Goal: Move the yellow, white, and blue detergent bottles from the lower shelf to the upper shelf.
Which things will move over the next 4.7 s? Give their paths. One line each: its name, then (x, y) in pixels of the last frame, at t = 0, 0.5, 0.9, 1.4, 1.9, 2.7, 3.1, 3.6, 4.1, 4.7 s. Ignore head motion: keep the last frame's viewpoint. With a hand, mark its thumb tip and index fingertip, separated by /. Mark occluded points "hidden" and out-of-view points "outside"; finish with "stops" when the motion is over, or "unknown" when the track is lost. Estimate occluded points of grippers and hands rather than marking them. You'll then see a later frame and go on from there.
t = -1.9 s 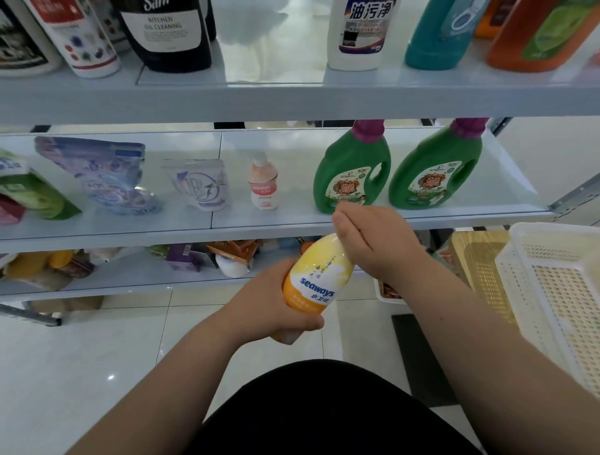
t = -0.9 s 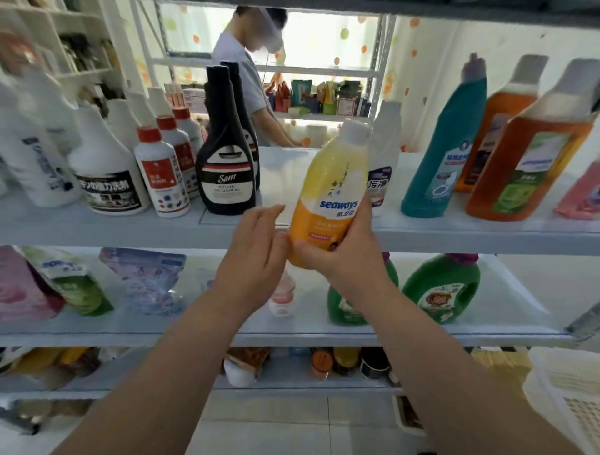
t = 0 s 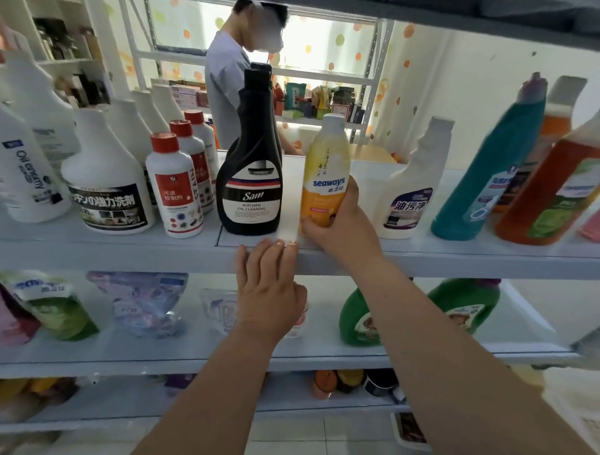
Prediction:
yellow Seaways detergent bottle: (325, 176) (322, 190) stops
white degreaser bottle with purple label: (412, 185) (412, 185) (412, 185) (406, 184) (452, 275) (376, 454) (332, 441) outside outside outside
left hand: (291, 284)/(288, 244) (287, 288)/(284, 246) (413, 245)/(403, 198) (416, 211)/(388, 193) (455, 302)/(431, 278) outside/(346, 412) outside/(323, 442) outside outside outside/(295, 449)
right hand: (301, 218)/(343, 172) (368, 283)/(367, 252) (430, 285)/(433, 250) (423, 291)/(433, 249) (461, 290)/(445, 268) outside/(355, 449) (322, 429)/(328, 399) (336, 393)/(311, 407) (317, 416)/(321, 402) (346, 396)/(358, 408)

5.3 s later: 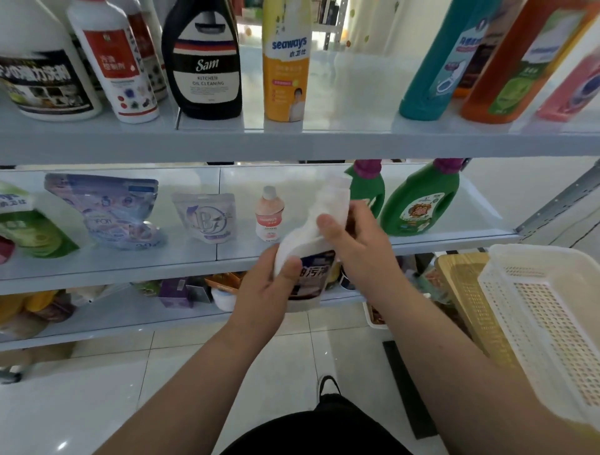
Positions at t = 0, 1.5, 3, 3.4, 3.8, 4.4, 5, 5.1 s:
white degreaser bottle with purple label: (312, 246) (358, 54) (351, 67) stops
teal toilet cleaner bottle: (448, 54) (448, 54) (443, 61) (432, 212) (408, 259) (446, 275) (474, 270) (474, 267)
left hand: (300, 252)/(302, 243) (301, 172)/(297, 125) (481, 123)/(470, 96) (439, 242)/(430, 226) (404, 324)/(379, 267) (439, 305)/(434, 285) (494, 287)/(470, 300) (496, 310)/(456, 294)
right hand: (319, 215)/(325, 216) (333, 101)/(385, 57) (496, 128)/(483, 108) (464, 195)/(426, 188) (400, 288)/(388, 251) (477, 230)/(459, 222) (472, 254)/(444, 251) (472, 269)/(450, 250)

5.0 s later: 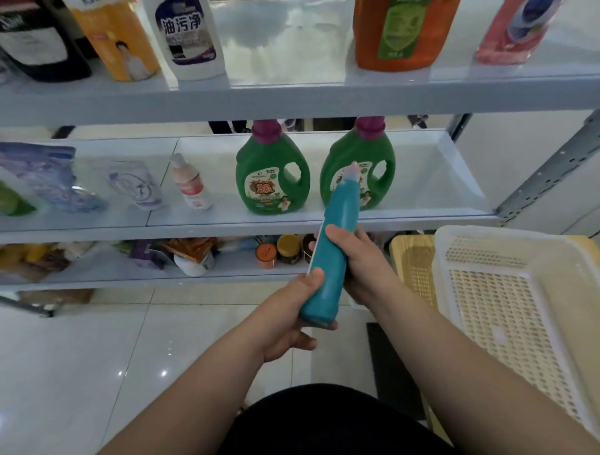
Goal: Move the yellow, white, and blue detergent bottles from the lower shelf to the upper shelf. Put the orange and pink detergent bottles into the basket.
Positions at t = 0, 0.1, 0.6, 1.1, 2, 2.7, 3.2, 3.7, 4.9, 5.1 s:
teal toilet cleaner bottle: (333, 249) (335, 246) (301, 243) (246, 201) outside outside (267, 50) stops
orange detergent bottle with green label: (403, 31) (403, 31) (403, 31) (403, 31) (403, 31) (403, 31) (403, 31) (403, 31) (400, 93) (349, 196)
white screw cap: outside outside outside outside outside outside outside outside outside (361, 56)
left hand: (329, 268)/(332, 282) (343, 295)/(324, 275) (300, 303)/(294, 265) (232, 276)/(228, 216) (234, 137)/(225, 94) (230, 137)/(225, 89) (224, 143)/(222, 89) (336, 120)/(350, 76) (379, 151)/(373, 118) (340, 203)/(333, 195)
right hand: (324, 230)/(322, 226) (319, 247)/(326, 226) (305, 264)/(309, 218) (247, 232)/(264, 194) (236, 4)/outside (232, 23)/outside (276, 90)/(304, 46) (423, 83)/(424, 85) (421, 127)/(433, 108) (369, 219)/(383, 201)

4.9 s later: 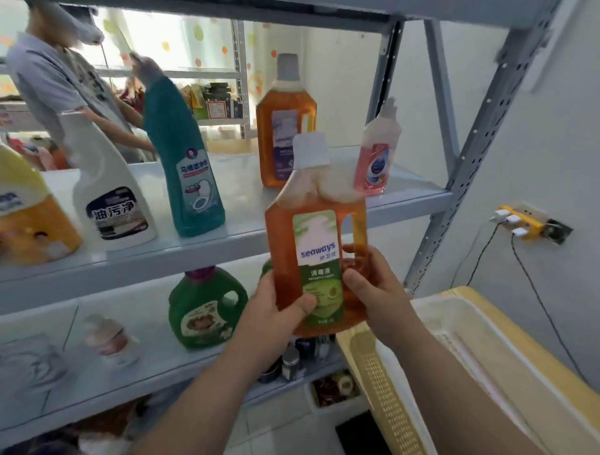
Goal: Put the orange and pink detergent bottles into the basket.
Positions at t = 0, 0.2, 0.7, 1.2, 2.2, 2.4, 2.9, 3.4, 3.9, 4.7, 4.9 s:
orange detergent bottle with green label: (317, 249) (299, 336) outside outside outside outside outside outside outside (212, 427) (207, 429)
white screw cap: (310, 150) (288, 245) (300, 440) (321, 388) (346, 377) (314, 397) (222, 389) (211, 433) (202, 429) (227, 386) (217, 390)
left hand: (314, 293)/(303, 268) (292, 343)/(283, 336) outside outside/(279, 449) outside outside outside/(244, 440) outside outside/(185, 438) outside/(197, 415) outside/(192, 418)
right hand: (340, 272)/(342, 251) (324, 360)/(327, 330) (321, 427)/outside outside/(334, 389) (354, 397)/(343, 378) (330, 399)/(314, 387) outside/(274, 389) (207, 396)/(245, 406) (222, 405)/(219, 378) (235, 375)/(242, 359) (227, 388)/(219, 351)

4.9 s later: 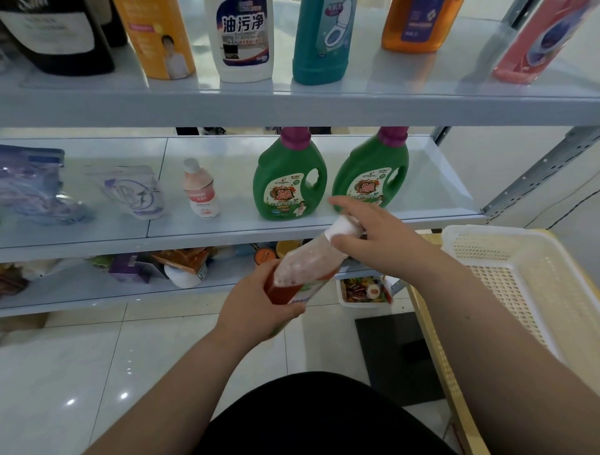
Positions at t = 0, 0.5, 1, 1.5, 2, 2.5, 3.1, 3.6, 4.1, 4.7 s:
orange detergent bottle with green label: (305, 269) (282, 281) (266, 288) (262, 293) (265, 297) (262, 299) (262, 298) (261, 294) (260, 293) (270, 301)
white screw cap: (344, 230) (322, 245) (306, 250) (328, 236) (308, 259) (303, 263) (301, 262) (300, 257) (298, 256) (308, 268)
left hand: (306, 303)/(286, 260) (284, 315)/(267, 272) (268, 325)/(253, 278) (262, 335)/(245, 291) (270, 334)/(253, 291) (266, 335)/(251, 294) (265, 333)/(249, 292) (267, 328)/(249, 287) (267, 328)/(249, 292) (271, 335)/(252, 290)
right hand: (333, 239)/(325, 208) (320, 248)/(306, 233) (289, 253)/(295, 224) (328, 260)/(318, 223) (319, 278)/(293, 251) (310, 274)/(293, 240) (307, 269)/(288, 238) (301, 265)/(289, 234) (295, 263)/(293, 246) (295, 268)/(302, 257)

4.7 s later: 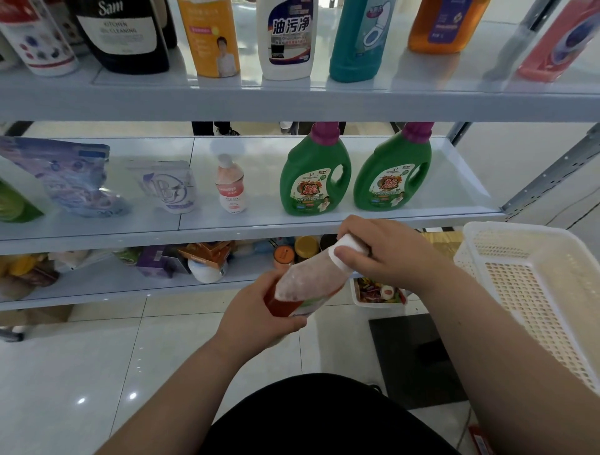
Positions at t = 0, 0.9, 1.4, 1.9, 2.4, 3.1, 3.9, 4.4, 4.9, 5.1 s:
orange detergent bottle with green label: (310, 281) (322, 285) (454, 266) (562, 302) (564, 337) (562, 364) (568, 372) stops
white screw cap: (349, 250) (338, 199) (493, 206) outside outside outside outside stops
white plastic basket: (536, 302) (536, 302) (536, 302) (536, 302) (536, 302) (536, 302) (536, 302) (547, 319) (559, 315) (562, 320)
left hand: (309, 315)/(291, 273) (318, 257)/(312, 256) (445, 235)/(448, 235) (560, 275)/(566, 280) (577, 322)/(561, 320) (562, 350)/(554, 344) (492, 261)/(519, 244) (496, 255)/(531, 243) (514, 306)/(482, 296) (519, 306)/(497, 304)
right hand: (338, 249)/(341, 241) (358, 256)/(344, 258) (473, 271)/(469, 260) (579, 305)/(568, 309) (587, 337)/(585, 357) (578, 367)/(591, 385) outside outside (575, 380)/(579, 381) (567, 382)/(562, 386)

